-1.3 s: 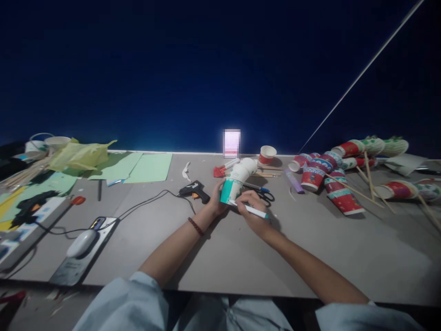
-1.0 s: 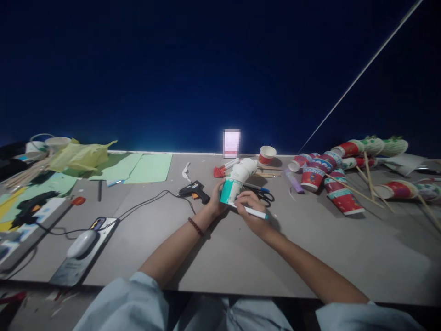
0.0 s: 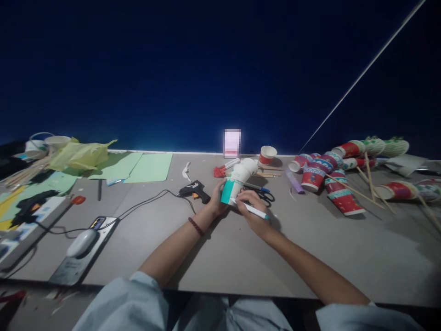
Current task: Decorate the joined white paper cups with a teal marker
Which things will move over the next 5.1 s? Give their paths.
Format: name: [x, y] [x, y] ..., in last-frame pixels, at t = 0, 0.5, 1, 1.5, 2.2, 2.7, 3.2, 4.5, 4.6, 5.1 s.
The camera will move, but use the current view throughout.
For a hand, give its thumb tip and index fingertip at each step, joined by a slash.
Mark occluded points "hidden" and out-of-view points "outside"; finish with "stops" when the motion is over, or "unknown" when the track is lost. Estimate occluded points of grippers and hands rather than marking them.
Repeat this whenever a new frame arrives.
teal marker with white barrel: [250, 209] [250, 211] [249, 211] [261, 205] [257, 197] stops
right hand: [238, 201]/[236, 203] [236, 204]/[235, 209] [236, 204]/[235, 209] [247, 196]/[244, 200] [247, 195]/[247, 192] stops

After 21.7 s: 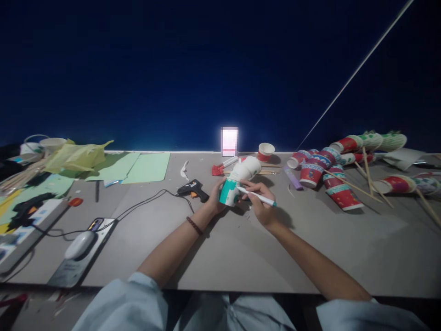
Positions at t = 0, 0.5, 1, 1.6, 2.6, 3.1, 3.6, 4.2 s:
right hand: [248, 192]/[247, 194] [248, 193]/[247, 195] [248, 192]/[247, 194] [245, 193]/[244, 195] [241, 199]/[238, 201] [241, 198]/[240, 199] stops

